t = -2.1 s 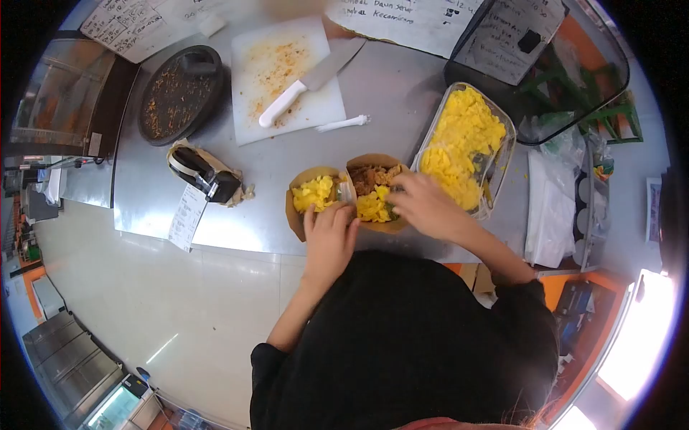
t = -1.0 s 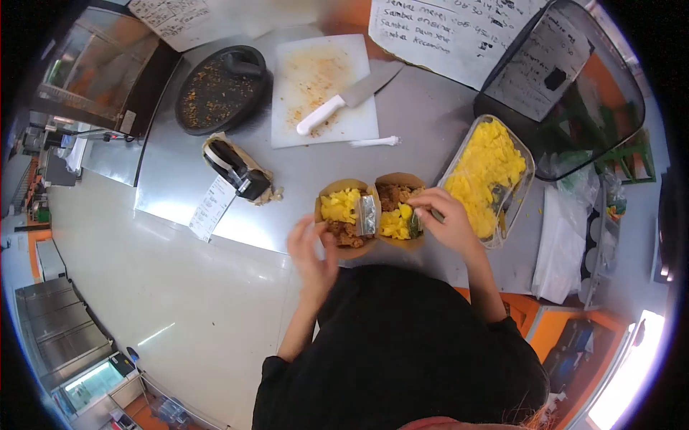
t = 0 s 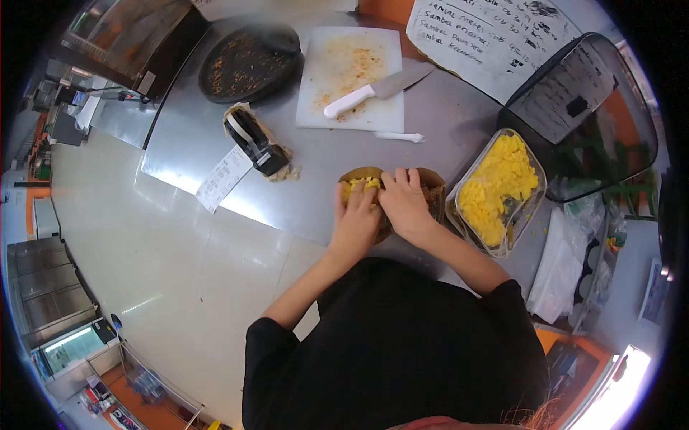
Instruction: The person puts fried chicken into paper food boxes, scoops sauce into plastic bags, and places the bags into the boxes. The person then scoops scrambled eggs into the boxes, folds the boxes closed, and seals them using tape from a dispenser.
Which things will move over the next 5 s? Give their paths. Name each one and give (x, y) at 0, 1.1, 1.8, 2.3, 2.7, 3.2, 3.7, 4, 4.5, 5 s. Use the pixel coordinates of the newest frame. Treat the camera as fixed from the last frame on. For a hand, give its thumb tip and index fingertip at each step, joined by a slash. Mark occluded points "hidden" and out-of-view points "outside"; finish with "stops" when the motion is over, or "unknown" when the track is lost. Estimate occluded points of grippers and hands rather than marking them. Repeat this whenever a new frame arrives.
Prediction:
brown paper food box: (364, 202) (363, 205) (367, 206) (365, 213) (359, 229) (358, 233) (367, 231) stops
left hand: (375, 218)/(374, 201) (368, 241)/(361, 206) (376, 214)/(379, 200) (358, 196)/(350, 174) (332, 221)/(330, 208) (351, 248)/(334, 218) (357, 226)/(359, 207) (359, 223)/(357, 209) (348, 237)/(345, 224) (358, 227)/(354, 211)
right hand: (390, 203)/(388, 195) (376, 227)/(373, 200) (386, 218)/(385, 194) (378, 228)/(375, 199) (374, 216)/(376, 200) (365, 221)/(367, 215) (375, 203)/(377, 191) (379, 204)/(381, 191) (371, 210)/(373, 202) (378, 207)/(379, 204)

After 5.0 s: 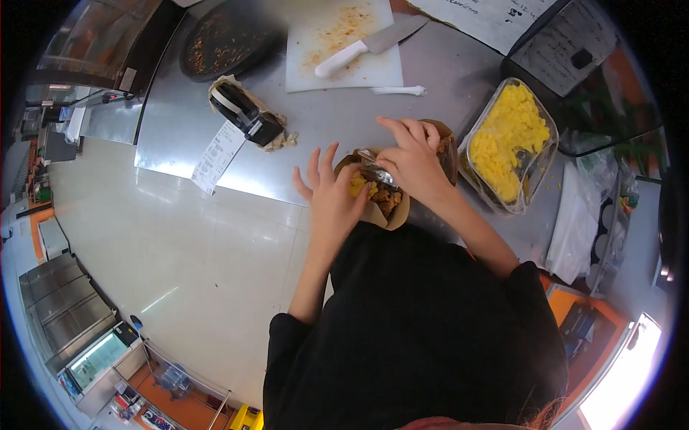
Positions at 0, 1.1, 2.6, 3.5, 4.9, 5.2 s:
brown paper food box: (374, 189) (381, 189) (374, 191) (368, 194) (353, 187) (352, 192)
left hand: (364, 188)/(358, 170) (364, 169)/(364, 147) (369, 201)/(353, 163) (364, 222)/(346, 189) (336, 179)/(320, 167) (348, 200)/(334, 189)
right hand: (384, 164)/(385, 160) (401, 171)/(398, 152) (395, 223)/(399, 193) (396, 211)/(388, 182) (358, 170)/(353, 162) (368, 193)/(368, 182)

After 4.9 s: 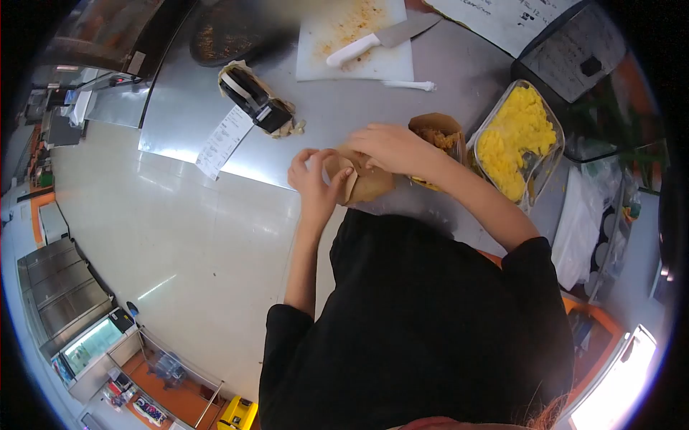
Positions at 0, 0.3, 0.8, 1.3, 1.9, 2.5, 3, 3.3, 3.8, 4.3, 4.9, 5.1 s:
brown paper food box: (361, 176) (359, 181) (357, 185) (363, 186) (370, 194) (365, 196) stops
left hand: (343, 168)/(328, 155) (354, 189)/(341, 178) (335, 180)/(334, 159) (358, 192)/(353, 175) (368, 200)/(363, 193) (363, 201)/(358, 196) (360, 199)/(355, 193) (357, 202)/(351, 197) (355, 199)/(347, 191) (358, 202)/(351, 194) (364, 205)/(346, 192) (380, 216)/(355, 198)
right hand: (366, 159)/(361, 151) (375, 184)/(375, 173) (372, 189)/(374, 183) (369, 189)/(370, 181) (376, 195)/(378, 190) (371, 197)/(372, 192) (370, 195)/(374, 189) (364, 196)/(367, 192) (366, 196)/(359, 189) (368, 197)/(362, 189) (361, 197)/(361, 191) (363, 193)/(364, 190)

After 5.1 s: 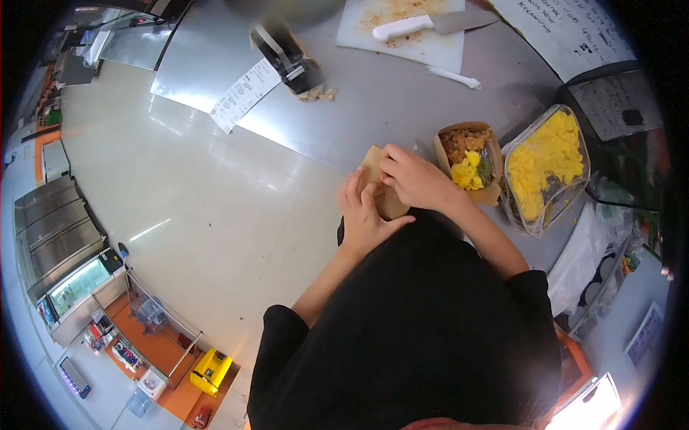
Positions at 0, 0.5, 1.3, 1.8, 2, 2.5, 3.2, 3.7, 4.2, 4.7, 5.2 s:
brown paper food box: (384, 184) (360, 157) (308, 109) (308, 107) (310, 108) (306, 106) (304, 111) (311, 119) (312, 119) (305, 116) (295, 135)
strip of clear tape: hidden hidden (289, 72) (321, 132) (324, 136) hidden hidden hidden hidden hidden hidden
strip of clear tape: hidden hidden hidden hidden hidden hidden (286, 67) (313, 73) hidden hidden hidden
left hand: (400, 206)/(378, 182) (371, 190)/(360, 156) (316, 138)/(302, 104) (317, 139)/(303, 103) (317, 139)/(303, 104) (314, 138)/(303, 102) (306, 137)/(299, 98) (313, 145)/(306, 107) (312, 147)/(306, 108) (304, 147)/(295, 110) (298, 164)/(295, 141)
right hand: (388, 179)/(390, 177) (371, 149)/(373, 146) (287, 68)/(296, 68) (323, 137)/(331, 135) (325, 139)/(333, 136) (323, 135)/(307, 100) (301, 76)/(291, 62) (298, 87)/(313, 64) (305, 92)/(318, 83) (316, 113)/(330, 86) (291, 87)/(298, 73)

